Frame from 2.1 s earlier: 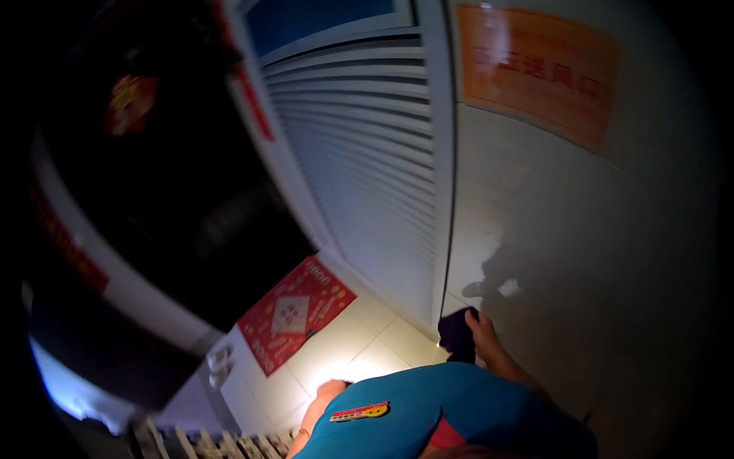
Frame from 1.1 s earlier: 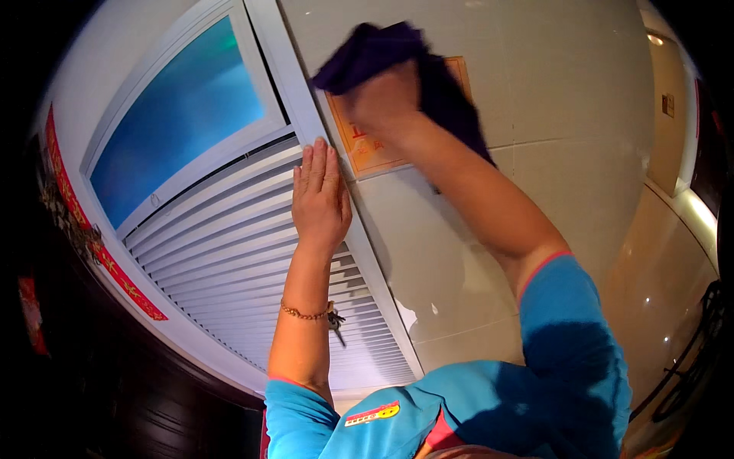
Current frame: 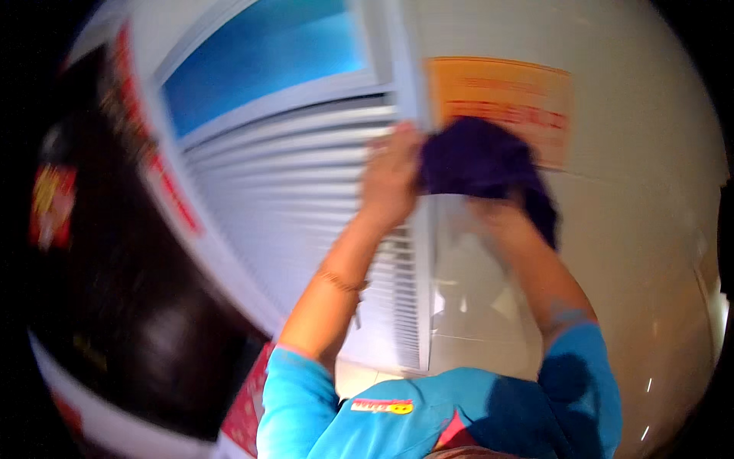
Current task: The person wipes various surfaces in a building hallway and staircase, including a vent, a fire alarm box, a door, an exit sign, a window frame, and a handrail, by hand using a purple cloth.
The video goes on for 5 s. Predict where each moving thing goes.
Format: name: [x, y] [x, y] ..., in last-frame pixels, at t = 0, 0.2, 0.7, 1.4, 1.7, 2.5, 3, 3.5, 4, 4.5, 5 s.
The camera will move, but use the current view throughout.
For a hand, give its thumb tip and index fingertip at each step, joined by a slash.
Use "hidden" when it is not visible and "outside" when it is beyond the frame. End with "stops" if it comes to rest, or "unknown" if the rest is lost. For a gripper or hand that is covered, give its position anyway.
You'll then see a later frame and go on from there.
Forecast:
purple cloth: [484, 164] [581, 190] [368, 382] hidden hidden [195, 440] [126, 430] hidden hidden hidden hidden
left hand: [412, 172]/[422, 136] [424, 232]/[429, 199] outside outside outside outside outside unknown
right hand: [459, 187]/[465, 155] [499, 209]/[505, 183] [372, 373]/[369, 365] [355, 413]/[365, 407] [310, 418]/[319, 413] [187, 435]/[191, 432] [118, 416]/[122, 417] unknown

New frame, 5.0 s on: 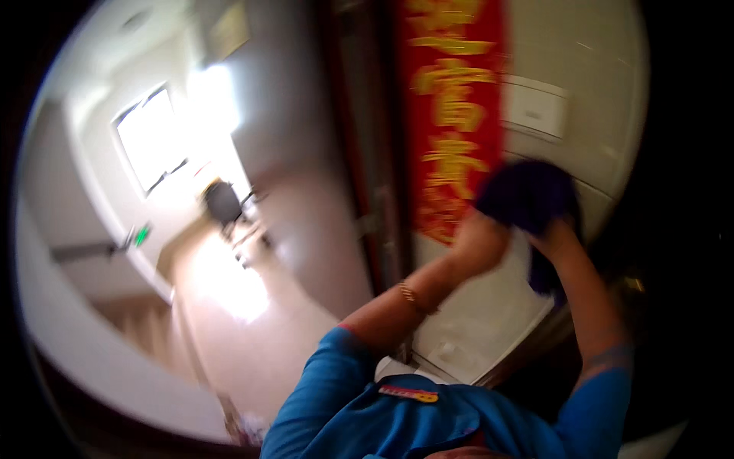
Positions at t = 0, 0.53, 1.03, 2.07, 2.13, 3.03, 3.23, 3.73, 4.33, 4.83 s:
purple cloth: [532, 204] [391, 409] [235, 451] hidden hidden hidden hidden hidden hidden hidden
left hand: [499, 235]/[504, 214] [339, 432]/[336, 425] [240, 457]/[228, 442] unknown
right hand: [516, 215]/[513, 187] [392, 393]/[395, 394] [234, 451]/[233, 446] unknown

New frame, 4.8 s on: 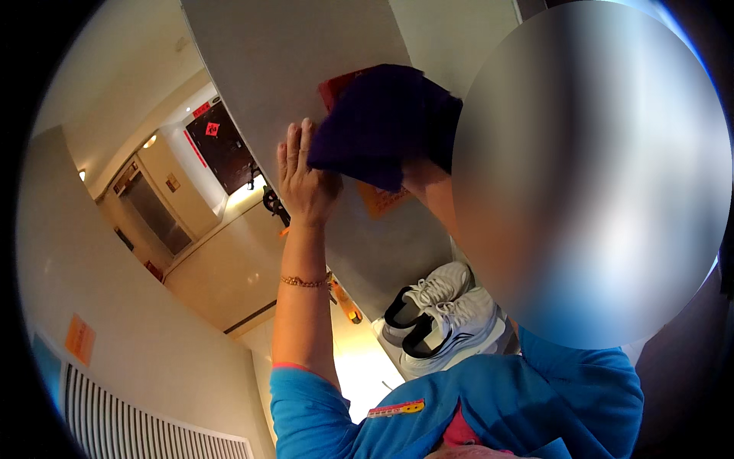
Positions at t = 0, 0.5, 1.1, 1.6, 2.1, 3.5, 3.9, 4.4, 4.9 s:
purple cloth: [384, 124] [386, 192] [382, 203] [429, 199] [517, 258] hidden hidden hidden hidden
left hand: [331, 155]/[324, 129] [326, 151]/[326, 130] [326, 157]/[327, 135] [334, 162]/[337, 140] [453, 173]/[452, 144] [697, 218]/[698, 216] unknown
right hand: [354, 143]/[358, 103] [345, 200]/[350, 169] [348, 208]/[353, 193] [394, 184]/[398, 164] [518, 239]/[507, 233] unknown

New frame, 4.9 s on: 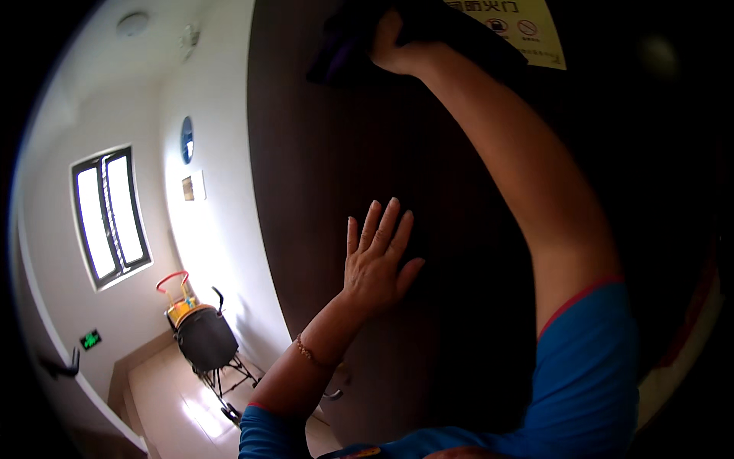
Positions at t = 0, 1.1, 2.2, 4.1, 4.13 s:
purple cloth: [378, 40] [325, 84] [272, 254] [111, 328] [112, 328]
left hand: [418, 259]/[408, 211] [347, 239]/[334, 196] [242, 421]/[242, 410] [100, 345]/[101, 346] [101, 344]/[102, 344]
right hand: [356, 20]/outside [299, 101]/[305, 83] [265, 256]/[275, 250] [113, 323]/[113, 326] [114, 322]/[114, 325]

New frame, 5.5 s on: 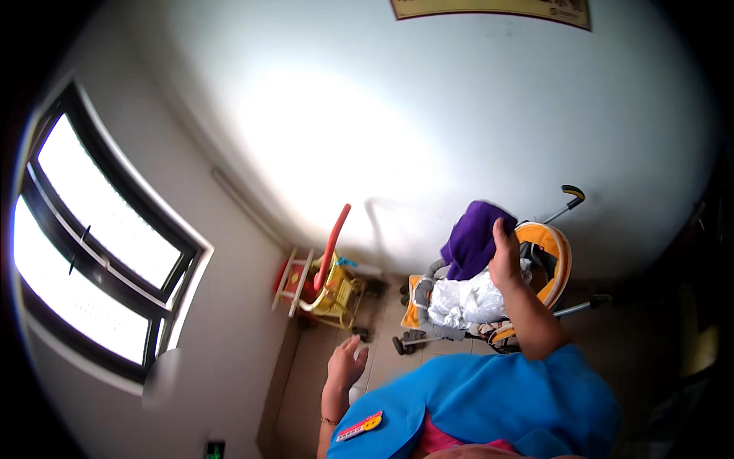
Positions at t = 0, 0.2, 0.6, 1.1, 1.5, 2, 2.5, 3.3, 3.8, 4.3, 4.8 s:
purple cloth: [476, 238] [515, 158] [600, 13] outside outside outside [577, 8] [365, 141] [256, 370] [207, 326] [180, 256]
left hand: [367, 350]/[359, 337] [380, 273]/[374, 252] [430, 71]/[424, 42] [429, 27]/[420, 8] [419, 32]/[414, 13] [427, 28]/[422, 11] [427, 30]/[425, 11] [359, 198]/[357, 186] [256, 407]/[255, 404] [228, 397]/[227, 395] [181, 342]/[181, 342]
right hand: [501, 219]/[490, 212] [537, 136]/[526, 151] outside outside outside [397, 2]/outside outside [356, 115]/[353, 118] [249, 353]/[249, 357] [201, 312]/[200, 313] [173, 261]/[175, 257]

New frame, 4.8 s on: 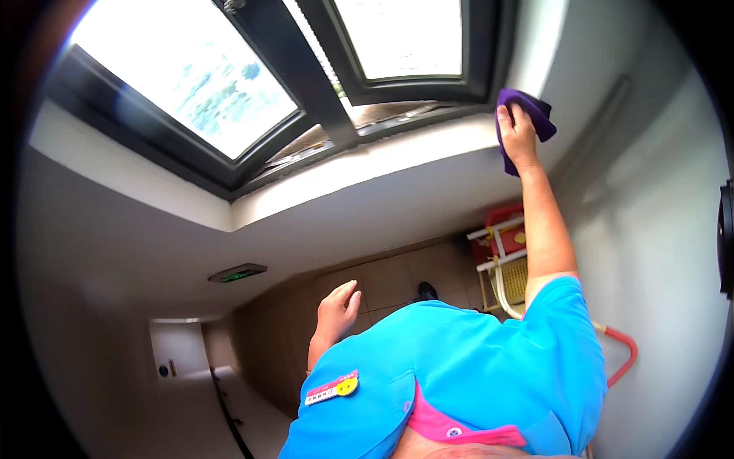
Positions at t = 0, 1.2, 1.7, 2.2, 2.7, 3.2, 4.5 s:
purple cloth: [526, 120] [487, 99] [482, 98] [476, 105] [357, 138] [244, 196] [470, 98]
left hand: [359, 295]/[356, 284] [292, 165]/[276, 158] [294, 164]/[276, 156] [286, 175]/[267, 165] [264, 196]/[255, 183] [224, 240]/[218, 231] [318, 158]/[318, 153]
right hand: [499, 108]/[506, 101] [461, 97]/[476, 94] [458, 96]/[472, 96] [453, 102]/[467, 103] [335, 146]/[343, 145] [230, 211]/[229, 207] [457, 111]/[458, 106]

